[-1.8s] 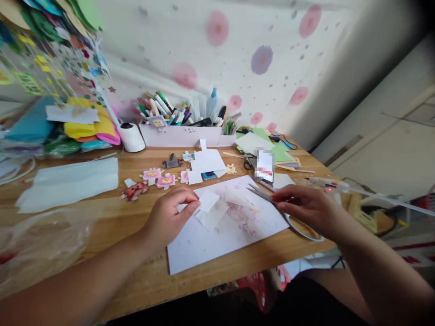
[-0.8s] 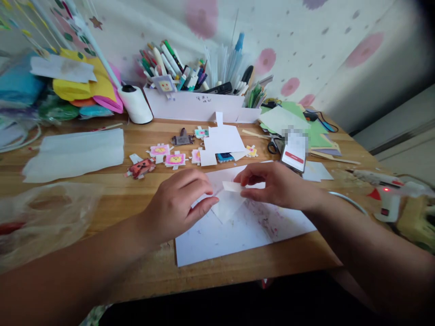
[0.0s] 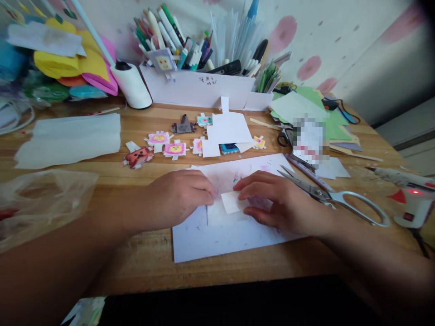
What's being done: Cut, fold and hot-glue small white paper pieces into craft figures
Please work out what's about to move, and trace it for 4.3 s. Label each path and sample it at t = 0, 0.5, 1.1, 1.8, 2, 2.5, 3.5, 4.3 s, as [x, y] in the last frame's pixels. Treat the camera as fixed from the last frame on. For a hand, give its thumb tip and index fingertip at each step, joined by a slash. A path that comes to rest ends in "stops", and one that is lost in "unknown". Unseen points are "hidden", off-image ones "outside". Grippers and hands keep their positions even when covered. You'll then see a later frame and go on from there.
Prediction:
thin white paper wrapper: [219, 211] [218, 205] [219, 205] [225, 209] [225, 209] [225, 204] [224, 199] [292, 200]
small white card rectangle: [232, 202] [224, 208] [224, 208] hidden hidden hidden hidden hidden
left hand: [202, 195]/[215, 208] [201, 200]/[212, 216] [197, 201]/[214, 213] [212, 218]/[220, 219] [209, 216]/[222, 221] [219, 206]/[217, 193] [226, 196]/[224, 199] [311, 204]/[316, 203]
right hand: [248, 211]/[240, 204] [239, 219]/[229, 212] [237, 218]/[230, 215] [240, 228]/[230, 218] [242, 233]/[230, 218] [245, 237]/[232, 219] [234, 198]/[234, 195] [337, 211]/[328, 214]

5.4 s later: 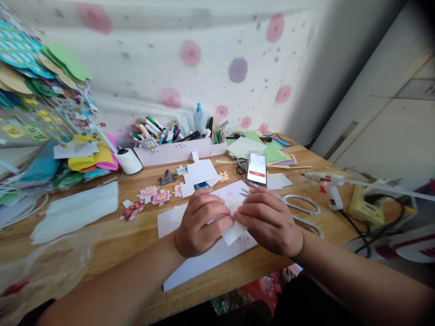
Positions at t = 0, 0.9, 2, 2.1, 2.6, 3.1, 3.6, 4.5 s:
white hot glue gun: [330, 182] [330, 182] [330, 176] [336, 171] [279, 212] [267, 232] [265, 231] [271, 223]
thin white paper wrapper: [233, 229] [230, 210] [220, 202] [220, 202] [221, 201] [222, 201] stops
left hand: [227, 219]/[235, 223] [233, 205]/[232, 200] [227, 198]/[229, 197] [227, 197]/[228, 197] [226, 199]/[228, 199] [227, 202]/[226, 209] unknown
right hand: [246, 220]/[236, 220] [234, 210]/[244, 217] [326, 187]/[333, 190] [326, 183]/[331, 185] [270, 223]/[266, 219] [270, 239]/[274, 244] [271, 240]/[274, 243] [273, 230]/[280, 234]

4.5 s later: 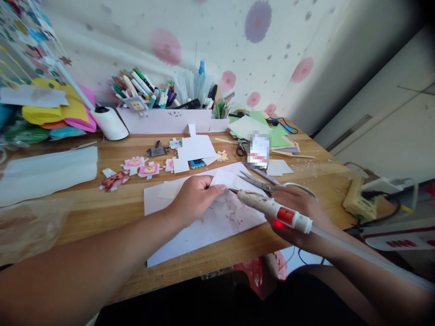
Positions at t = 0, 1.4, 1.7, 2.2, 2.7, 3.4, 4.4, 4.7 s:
white hot glue gun: [275, 211] [269, 221] [266, 225] [323, 164] [331, 172] stops
thin white paper wrapper: [222, 182] [216, 182] [215, 181] [218, 181] [222, 187] [232, 199] stops
left hand: [226, 186]/[217, 198] [223, 178]/[229, 180] [222, 175]/[226, 179] [226, 177]/[229, 178] [229, 182]/[231, 182] [236, 191]/[240, 202] [237, 197]/[238, 213] [237, 197]/[237, 213]
right hand: [271, 218]/[280, 223] [267, 225]/[273, 227] [269, 229]/[276, 230] [309, 170]/[311, 170] [325, 194]/[327, 199] [240, 207]/[241, 207] [240, 202]/[244, 206] [242, 199]/[248, 201]

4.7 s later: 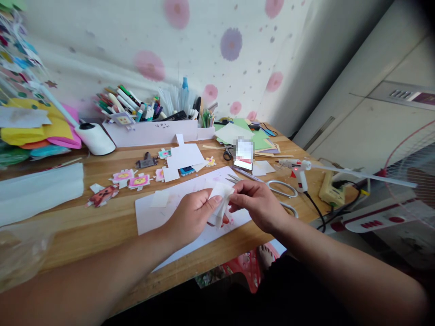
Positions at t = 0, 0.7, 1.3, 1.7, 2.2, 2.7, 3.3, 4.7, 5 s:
thin white paper wrapper: [221, 201] [219, 200] [218, 200] [216, 199] [216, 197] [217, 199] [208, 189] [220, 206] [211, 195]
left hand: [223, 197]/[225, 212] [223, 194]/[229, 200] [222, 194]/[224, 206] [222, 194]/[225, 204] [222, 192]/[223, 202] [221, 195]/[221, 207] [213, 185]/[214, 195] [228, 204]/[228, 203] [220, 192]/[218, 194]
right hand: [227, 199]/[233, 199] [230, 191]/[232, 204] [224, 199]/[232, 209] [223, 205]/[233, 215] [227, 204]/[236, 213] [224, 204]/[232, 208] [229, 212]/[230, 216] [242, 182]/[241, 186] [300, 175]/[305, 181]

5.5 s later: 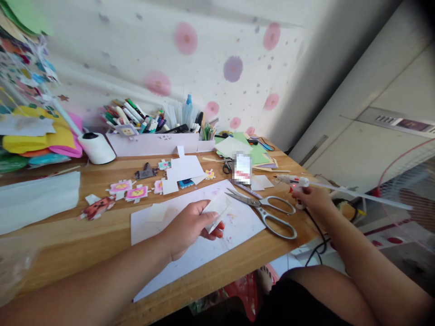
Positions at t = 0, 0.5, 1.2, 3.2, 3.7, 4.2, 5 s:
white hot glue gun: [296, 182] [285, 194] [248, 233] [297, 192] [298, 181] [303, 186] [303, 186]
thin white paper wrapper: [216, 211] [220, 207] [218, 204] hidden [214, 202] [225, 218] [226, 229]
left hand: [221, 213]/[221, 217] [223, 213]/[216, 212] [218, 209]/[214, 210] unknown

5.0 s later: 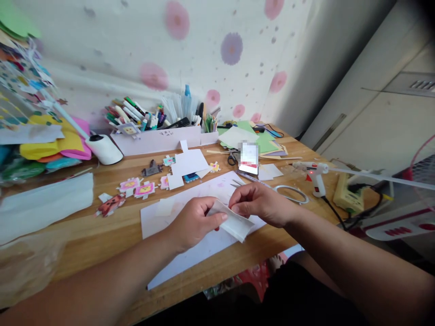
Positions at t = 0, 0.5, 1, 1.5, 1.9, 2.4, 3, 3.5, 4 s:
white hot glue gun: [315, 172] [315, 172] [315, 172] [315, 172] [315, 172] [315, 172] [315, 172] [318, 162] [284, 205]
thin white paper wrapper: [231, 221] [232, 228] [230, 229] [224, 222] [227, 219] [231, 218] [211, 195] [211, 194] [215, 195]
left hand: [227, 215]/[224, 221] [227, 220]/[226, 226] [226, 212]/[223, 222] [221, 203]/[216, 218] [223, 206]/[219, 217] [224, 205]/[229, 215] [214, 190]/[212, 191] [215, 190]/[213, 187] [216, 192]/[220, 194]
right hand: [230, 212]/[232, 211] [231, 218]/[234, 221] [229, 218]/[231, 221] [230, 220]/[238, 222] [238, 215]/[244, 216] [236, 205]/[242, 208] [313, 179]/[321, 190] [308, 172]/[315, 178] [265, 216]/[263, 203]

